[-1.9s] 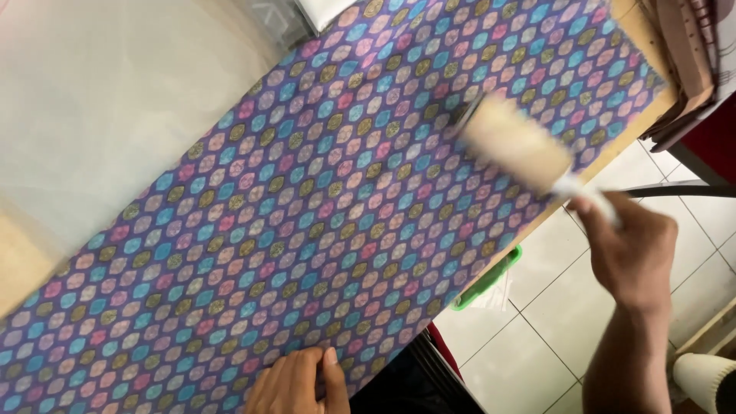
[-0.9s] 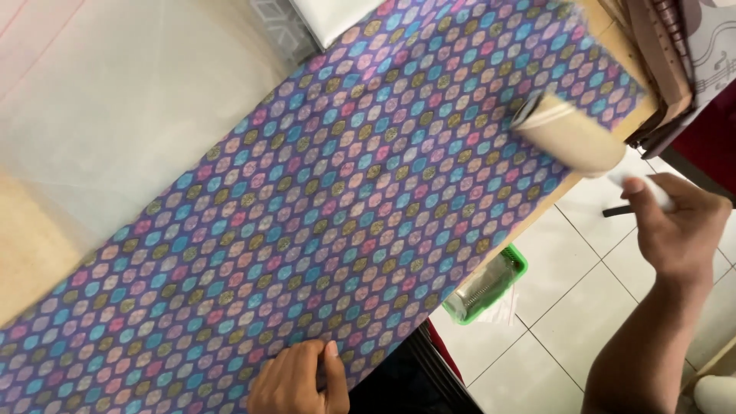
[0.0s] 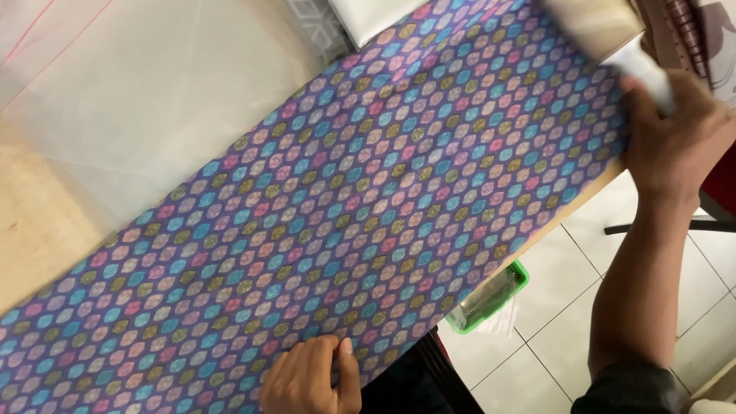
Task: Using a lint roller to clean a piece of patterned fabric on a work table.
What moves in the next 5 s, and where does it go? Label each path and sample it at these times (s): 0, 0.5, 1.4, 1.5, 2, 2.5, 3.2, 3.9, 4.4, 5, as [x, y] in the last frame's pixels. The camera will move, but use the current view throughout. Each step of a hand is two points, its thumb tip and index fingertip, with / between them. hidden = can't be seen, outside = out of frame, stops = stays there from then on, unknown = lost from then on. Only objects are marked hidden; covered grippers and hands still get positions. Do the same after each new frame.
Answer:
lint roller with white handle: [604, 30] outside [355, 145] [365, 108] [289, 181] [270, 211] [305, 179] [281, 209] [264, 209] [285, 161]
left hand: [343, 339]/[340, 364] [345, 339]/[341, 371] [346, 350]/[340, 370] [346, 352]/[339, 368] outside [11, 368]/[18, 386] outside/[14, 388] [3, 401]/[34, 395] [13, 392]/[41, 387] [41, 370]/[46, 393]
right hand: [622, 75]/[650, 89] [591, 7]/[617, 18] [412, 186]/[434, 163] [408, 173]/[438, 155] [343, 242]/[357, 216] [327, 270]/[329, 237] [349, 235]/[358, 213] [341, 241]/[359, 229] [329, 259]/[342, 233] [340, 246]/[366, 228]

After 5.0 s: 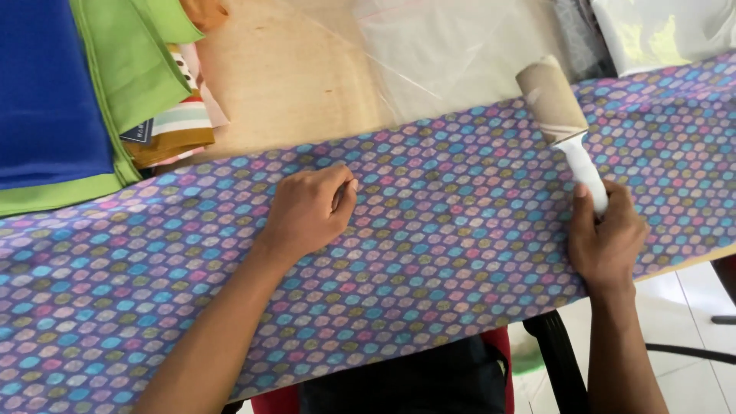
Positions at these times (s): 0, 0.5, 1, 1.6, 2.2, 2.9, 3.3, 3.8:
lint roller with white handle: [561, 121] [551, 128] [539, 136] [503, 163] [493, 156] [527, 147] [526, 145] [500, 166]
right hand: [580, 191]/[592, 191] [576, 194]/[582, 200] [572, 196]/[581, 204] [556, 208]/[564, 210] [548, 201]/[556, 199] [565, 203]/[577, 206] [560, 202]/[574, 206] [553, 209]/[562, 210]

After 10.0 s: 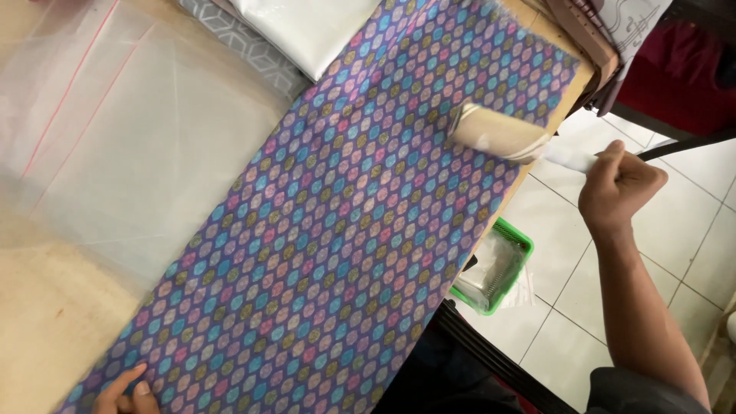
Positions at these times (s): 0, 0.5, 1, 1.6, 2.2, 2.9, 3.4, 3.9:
lint roller with white handle: [521, 140] [486, 1] outside outside [428, 17] outside outside outside
left hand: [139, 378]/[147, 387] [135, 374]/[134, 367] [141, 379]/[141, 368] [141, 379]/[141, 367] [143, 380]/[144, 365] [148, 391]/[145, 379] [143, 384]/[142, 371] [143, 380]/[138, 367]
right hand: [623, 140]/[613, 189] [490, 56]/[501, 66] [493, 35]/[518, 37] [471, 43]/[490, 52] [476, 49]/[503, 72] [489, 38]/[510, 72] [478, 40]/[498, 57] [480, 42]/[503, 73]

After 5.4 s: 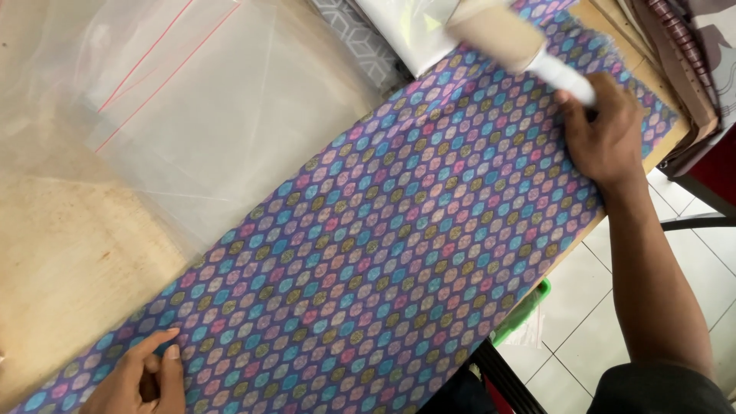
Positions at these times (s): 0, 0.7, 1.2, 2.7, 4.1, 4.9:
lint roller with white handle: [516, 45] [584, 8] [605, 4] [533, 42] [516, 67] [579, 38]
left hand: [176, 346]/[170, 329] [176, 345]/[173, 332] [174, 350]/[174, 334] [170, 361]/[173, 337] [165, 349]/[161, 341] [173, 337]/[166, 334]
right hand: [565, 92]/[577, 96] [598, 85]/[597, 90] [609, 83]/[612, 86] [583, 91]/[601, 102] [573, 110]/[586, 119] [620, 102]/[619, 111]

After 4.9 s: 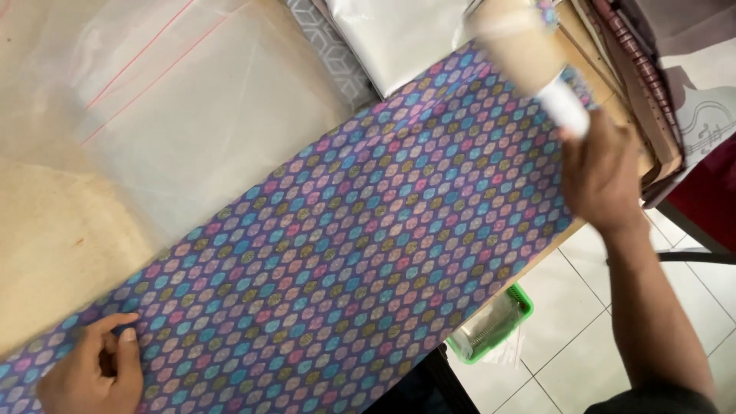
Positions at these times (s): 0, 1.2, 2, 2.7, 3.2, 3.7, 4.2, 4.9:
lint roller with white handle: [532, 66] [568, 87] [586, 169] [650, 140] [635, 148] [520, 240] [339, 396] outside
right hand: [568, 129]/[570, 138] [616, 123]/[634, 171] [659, 212]/[669, 193] [734, 212]/[721, 218] [720, 214]/[697, 230] [561, 314]/[561, 344] outside outside

